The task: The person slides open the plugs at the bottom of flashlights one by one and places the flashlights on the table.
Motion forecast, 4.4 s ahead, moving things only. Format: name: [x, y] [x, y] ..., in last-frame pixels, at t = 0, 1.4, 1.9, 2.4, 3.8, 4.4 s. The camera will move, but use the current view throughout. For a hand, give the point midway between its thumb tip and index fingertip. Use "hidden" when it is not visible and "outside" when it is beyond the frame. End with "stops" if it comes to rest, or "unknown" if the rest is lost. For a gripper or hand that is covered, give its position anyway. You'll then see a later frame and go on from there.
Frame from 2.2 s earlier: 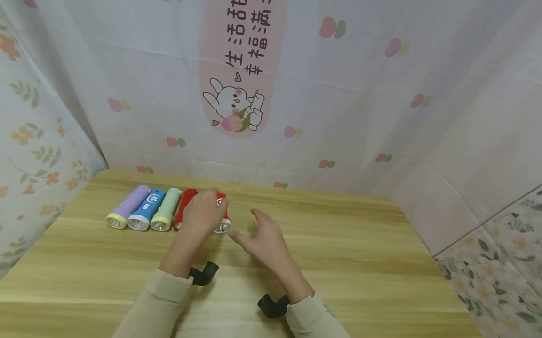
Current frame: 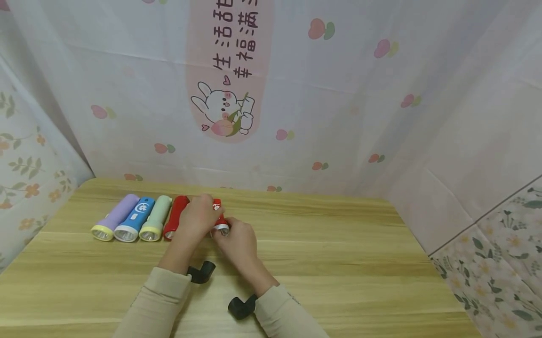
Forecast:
red flashlight with white rim and logo: [219, 215] [223, 203] [223, 199] [223, 197] [238, 206] [247, 211]
left hand: [219, 211] [223, 208] [225, 195] [223, 186] [241, 192] [251, 195]
right hand: [219, 230] [227, 213] [228, 210] [228, 208] [243, 224] [245, 228]

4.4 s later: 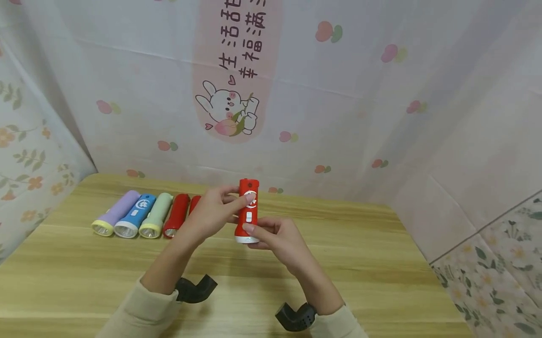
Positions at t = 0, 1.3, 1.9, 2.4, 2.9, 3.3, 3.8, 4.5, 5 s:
red flashlight with white rim and logo: [248, 211] [248, 218] [251, 223] [254, 228] [253, 232] stops
left hand: [253, 196] [253, 199] [259, 211] [262, 216] [254, 207] [253, 209] [256, 211] stops
right hand: [245, 228] [246, 234] [245, 234] [249, 233] [247, 237] [250, 238] [253, 238] [256, 242] [254, 243]

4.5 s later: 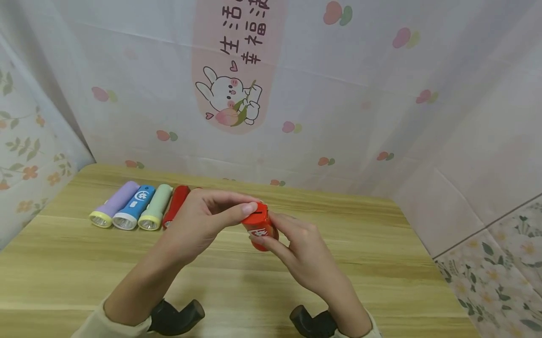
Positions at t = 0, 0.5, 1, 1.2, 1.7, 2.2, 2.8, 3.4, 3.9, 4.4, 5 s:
red flashlight with white rim and logo: [260, 227] [259, 228] [258, 229] [258, 230] [256, 231] [255, 233] [255, 234] stops
right hand: [259, 237] [257, 238] [254, 236] [253, 237] [251, 238] [250, 241] [251, 243] [253, 246] stops

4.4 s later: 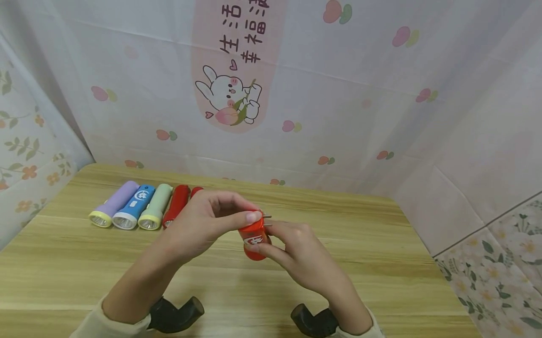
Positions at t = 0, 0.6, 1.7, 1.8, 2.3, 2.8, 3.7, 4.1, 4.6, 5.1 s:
red flashlight with white rim and logo: [254, 236] [254, 237] [254, 235] [255, 231] [253, 231] [242, 250] [238, 259] [237, 261] [239, 262] [244, 258]
left hand: [262, 216] [262, 217] [267, 218] [267, 220] [262, 215] [249, 228] [246, 233] [245, 239] [246, 244] [246, 246]
right hand: [251, 245] [251, 246] [252, 242] [252, 239] [247, 238] [248, 269] [235, 280] [235, 283] [236, 285] [242, 279]

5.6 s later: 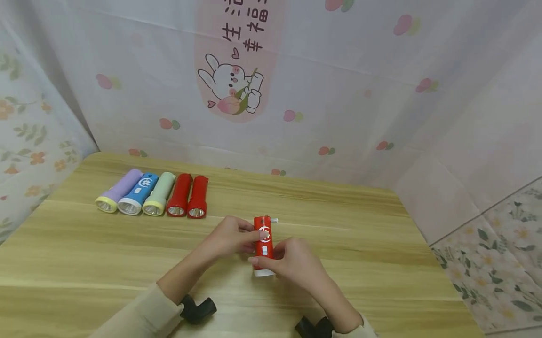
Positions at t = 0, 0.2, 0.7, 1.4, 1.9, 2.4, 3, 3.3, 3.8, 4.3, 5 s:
red flashlight with white rim and logo: [263, 246] [274, 244] [286, 242] [297, 244] [301, 244] stops
left hand: [266, 236] [275, 235] [288, 236] [298, 239] [301, 240] [302, 241] [299, 242] [286, 238] [232, 206] [198, 186] [201, 178]
right hand: [263, 267] [276, 263] [292, 258] [302, 256] [306, 254] [308, 254] [311, 252] [312, 248] [285, 233] [240, 239] [209, 209]

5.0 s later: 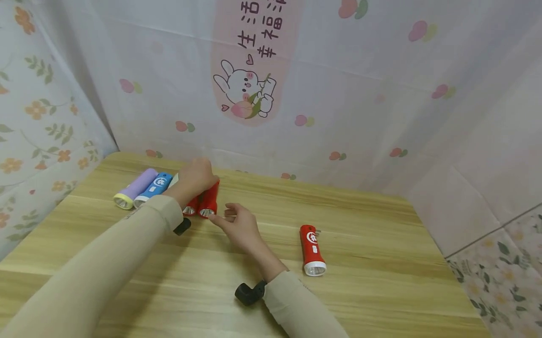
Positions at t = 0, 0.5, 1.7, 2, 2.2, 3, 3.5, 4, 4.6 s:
plain red flashlight: [209, 197] [209, 197] [222, 193] [231, 190] [235, 192] [263, 206] [269, 210] [270, 212] [278, 208]
left hand: [213, 179] [217, 181] [223, 183] [231, 180] [236, 183] [264, 190] [272, 190] [275, 193] [282, 196]
right hand: [220, 210] [210, 203] [218, 201] [228, 198] [234, 199] [257, 206] [265, 212] [265, 216] [270, 214]

